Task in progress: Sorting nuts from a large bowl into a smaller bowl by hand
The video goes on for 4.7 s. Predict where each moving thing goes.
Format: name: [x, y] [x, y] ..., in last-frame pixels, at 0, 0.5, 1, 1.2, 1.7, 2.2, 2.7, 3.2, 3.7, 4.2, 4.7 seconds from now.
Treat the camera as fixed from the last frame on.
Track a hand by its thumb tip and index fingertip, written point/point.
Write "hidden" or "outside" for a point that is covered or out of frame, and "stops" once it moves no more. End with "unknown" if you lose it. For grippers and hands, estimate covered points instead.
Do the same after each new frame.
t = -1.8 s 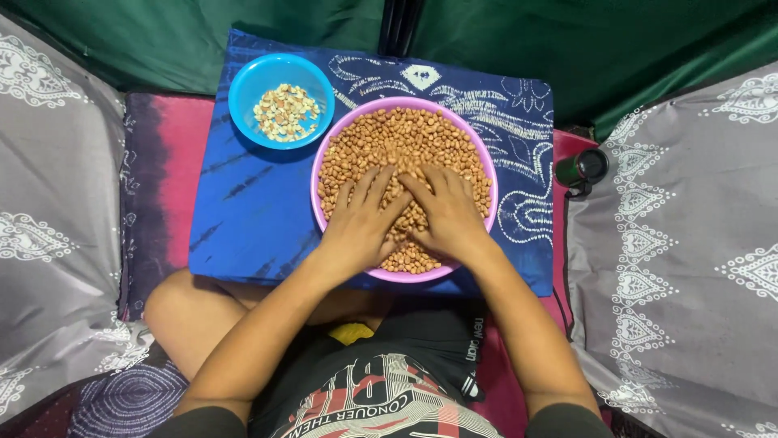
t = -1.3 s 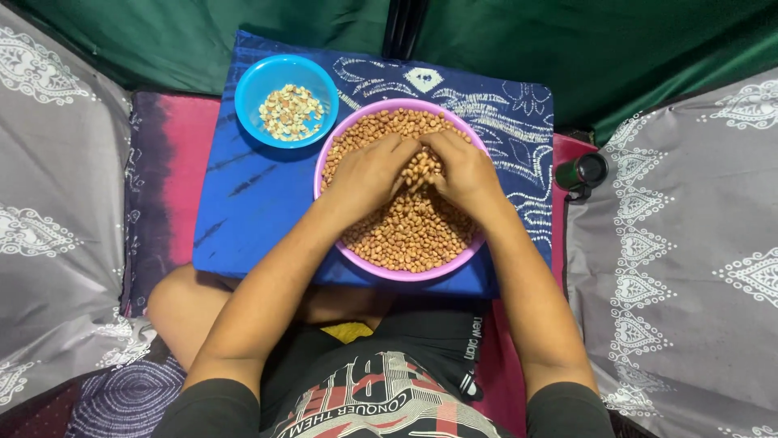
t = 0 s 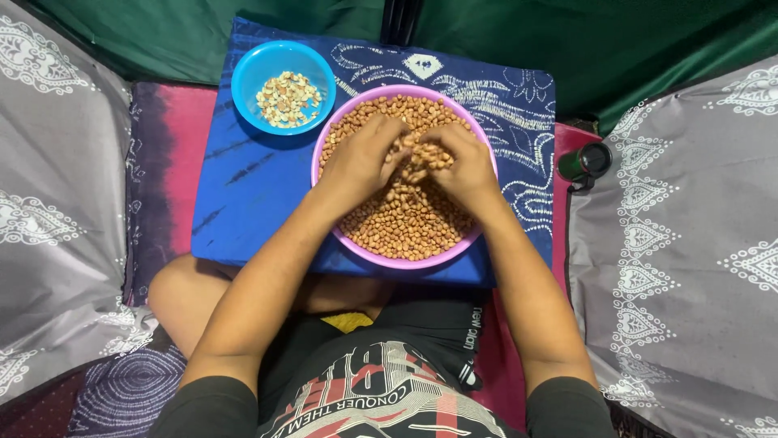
handful of peanuts: [419, 156] [432, 126] hidden hidden hidden hidden hidden hidden hidden hidden hidden
left hand: [402, 154]/[406, 132] [422, 124]/[422, 125] [393, 239]/[400, 184] [398, 186]/[398, 151] [399, 164]/[403, 130] [350, 205]/[366, 194] [283, 192]/[282, 189] [409, 200]/[403, 159] [416, 209]/[419, 170] [403, 176]/[404, 170] [408, 171]/[413, 151]
right hand: [426, 160]/[421, 138] [444, 111]/[448, 129] [409, 235]/[414, 176] [421, 177]/[407, 148] [407, 158]/[407, 131] [413, 228]/[429, 173] [424, 214]/[434, 174] [424, 216]/[433, 174] [421, 206]/[423, 165] [429, 174]/[417, 160] [423, 169]/[425, 161]

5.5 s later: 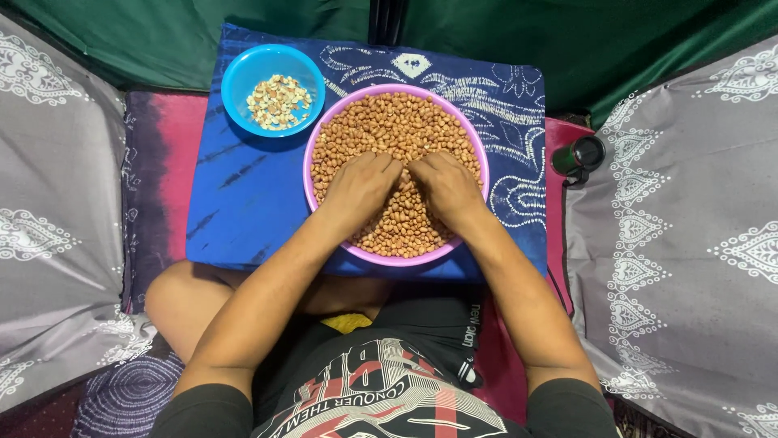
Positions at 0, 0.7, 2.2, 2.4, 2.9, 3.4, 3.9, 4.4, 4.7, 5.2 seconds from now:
left hand: [391, 171]/[394, 173] [402, 172]/[384, 176] [397, 154]/[387, 155] [387, 160]/[388, 151] [403, 169]/[397, 168] [392, 213]/[394, 191] [387, 172]/[370, 168] [378, 176]/[377, 168] [392, 177]/[393, 171] [380, 171]/[383, 167]
right hand: [422, 170]/[411, 170] [412, 172]/[433, 180] [425, 142]/[427, 148] [427, 150]/[419, 143] [417, 161]/[416, 167] [395, 209]/[396, 182] [396, 177]/[390, 159] [402, 179]/[398, 160] [413, 176]/[405, 164] [462, 162]/[456, 147]

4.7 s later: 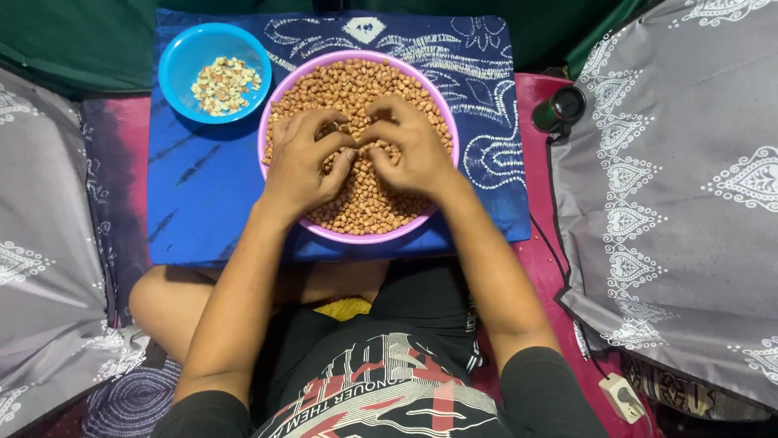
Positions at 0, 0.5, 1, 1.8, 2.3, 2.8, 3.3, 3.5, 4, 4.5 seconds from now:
left hand: [351, 154]/[352, 147] [341, 149]/[344, 145] [367, 170]/[372, 159] [369, 185]/[369, 184] [369, 178]/[365, 166] [365, 173]/[358, 161] [362, 174]/[357, 170] [350, 167]/[351, 173] [239, 97]/[238, 76] [382, 185]/[381, 181]
right hand: [376, 151]/[365, 139] [429, 130]/[421, 115] [388, 163]/[388, 159] [376, 181]/[380, 182] [423, 142]/[413, 140] [420, 119]/[408, 103] [411, 114]/[412, 113] [411, 115]/[413, 114] [412, 113]/[412, 108] [385, 182]/[384, 178]

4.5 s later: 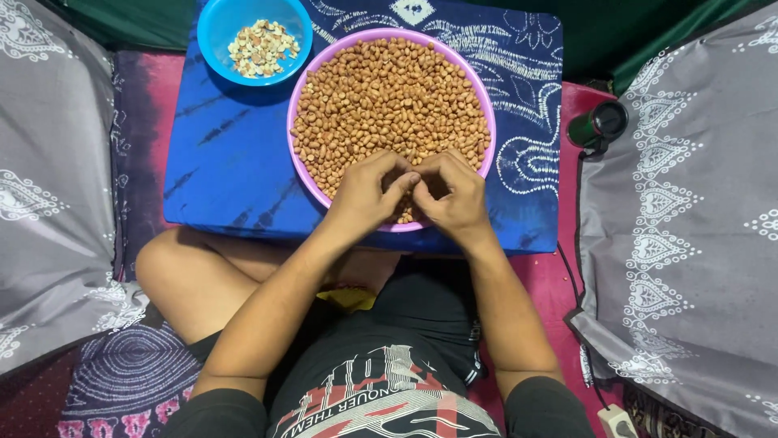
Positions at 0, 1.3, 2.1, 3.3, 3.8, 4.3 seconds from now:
left hand: [412, 180]/[411, 177] [406, 182]/[409, 172] [258, 48]/[244, 47] [398, 191]/[403, 187] stops
right hand: [415, 178]/[415, 173] [418, 169]/[412, 165] [413, 212]/[405, 203] [409, 185]/[408, 186] [413, 191]/[411, 177] [410, 185]/[410, 186]

